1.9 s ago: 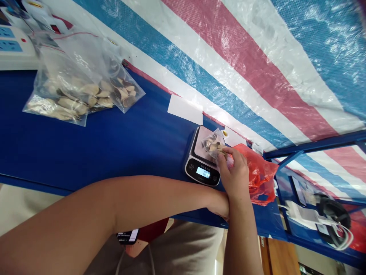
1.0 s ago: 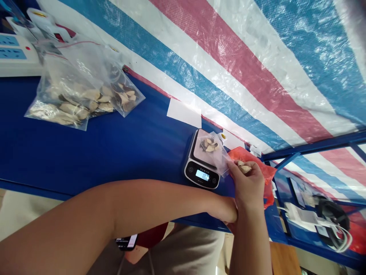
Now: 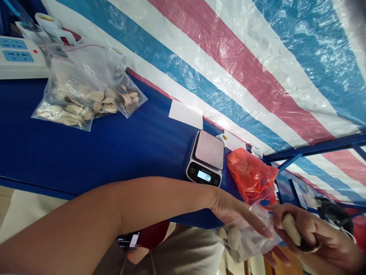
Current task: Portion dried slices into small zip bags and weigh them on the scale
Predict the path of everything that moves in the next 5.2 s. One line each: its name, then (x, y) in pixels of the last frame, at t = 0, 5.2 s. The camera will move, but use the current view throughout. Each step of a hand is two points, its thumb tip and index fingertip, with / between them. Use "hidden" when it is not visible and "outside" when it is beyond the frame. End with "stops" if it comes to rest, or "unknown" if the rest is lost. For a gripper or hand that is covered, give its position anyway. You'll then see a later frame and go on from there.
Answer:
small clear zip bag of dried slices: (249, 235) (217, 155)
left hand: (260, 248)/(278, 259) (248, 235)/(250, 225)
right hand: (287, 231)/(311, 251) (242, 153)/(247, 149)

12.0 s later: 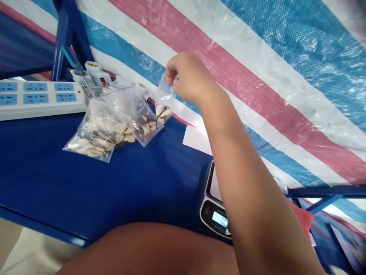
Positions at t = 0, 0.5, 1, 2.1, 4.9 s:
small clear zip bag of dried slices: (164, 103) (164, 120) (164, 120) (164, 120) hidden
bunch of small clear zip bags: (146, 125) (146, 125) (146, 125) (146, 125) outside
red plastic bag: (302, 220) (302, 220) (302, 220) (303, 260) (274, 229)
right hand: (177, 79)/(169, 87) (178, 91)/(173, 87) outside/(334, 269) (297, 228)/(284, 225) outside

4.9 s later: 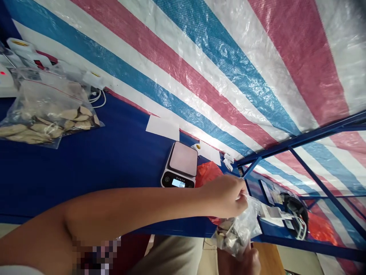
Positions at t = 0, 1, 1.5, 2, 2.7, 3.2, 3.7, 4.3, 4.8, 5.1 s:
bunch of small clear zip bags: (239, 228) (269, 239) (258, 230) (246, 220) (232, 182) (231, 183) (230, 180) (229, 179) (303, 199) (202, 171)
red plastic bag: (208, 177) (216, 188) (220, 202) (215, 203) (219, 205) (219, 201) (221, 198) (221, 200) (220, 194) (231, 203)
left hand: (245, 201)/(242, 199) (211, 209)/(213, 213) (219, 192)/(220, 189) (225, 175)/(230, 181) (227, 191)/(226, 175) (221, 179)/(218, 170) (224, 175)/(218, 163) (225, 168)/(219, 172) (230, 159)/(224, 156) (192, 166)/(187, 143)
right hand: (258, 249)/(241, 218) (260, 256)/(263, 244) unknown

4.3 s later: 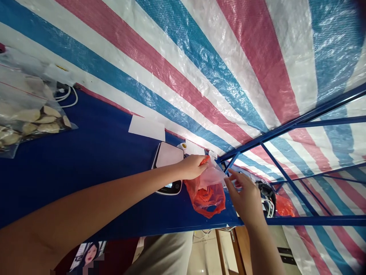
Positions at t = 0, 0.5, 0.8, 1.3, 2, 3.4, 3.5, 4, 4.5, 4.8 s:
bunch of small clear zip bags: (212, 174) (255, 182) (190, 171) (85, 178) (83, 176) (89, 170) (88, 171) (91, 174) (88, 174) (88, 174)
left hand: (209, 165)/(204, 169) (213, 157)/(207, 153) (178, 165)/(173, 144) (63, 165)/(52, 157) (60, 199)/(60, 170) (59, 202)/(62, 169) (59, 203)/(62, 169) (59, 202)/(57, 168) (63, 203)/(56, 168) (63, 204)/(54, 168)
right hand: (228, 178)/(227, 172) (288, 181)/(287, 183) (218, 158)/(216, 159) (123, 155)/(124, 141) (84, 170)/(105, 148) (80, 180)/(97, 159) (74, 185)/(97, 161) (126, 160)/(126, 152) (116, 168)/(124, 164) (118, 164)/(125, 164)

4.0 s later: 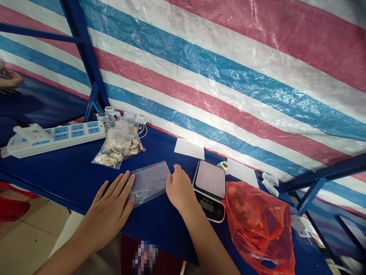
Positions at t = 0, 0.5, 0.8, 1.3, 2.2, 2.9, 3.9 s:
bunch of small clear zip bags: (150, 183) (149, 183) (149, 183) (150, 183) (148, 183) (155, 180) (160, 173)
left hand: (134, 200)/(135, 176) (136, 202)/(135, 176) (135, 202)/(134, 176) (136, 202)/(135, 176) (135, 202)/(135, 177) (138, 192)/(139, 169) (151, 166)/(142, 151)
right hand: (172, 174)/(172, 168) (165, 181)/(171, 178) (167, 177)/(172, 178) (172, 176)/(168, 174) (136, 187)/(144, 169) (186, 158)/(187, 149) (189, 158)/(188, 152)

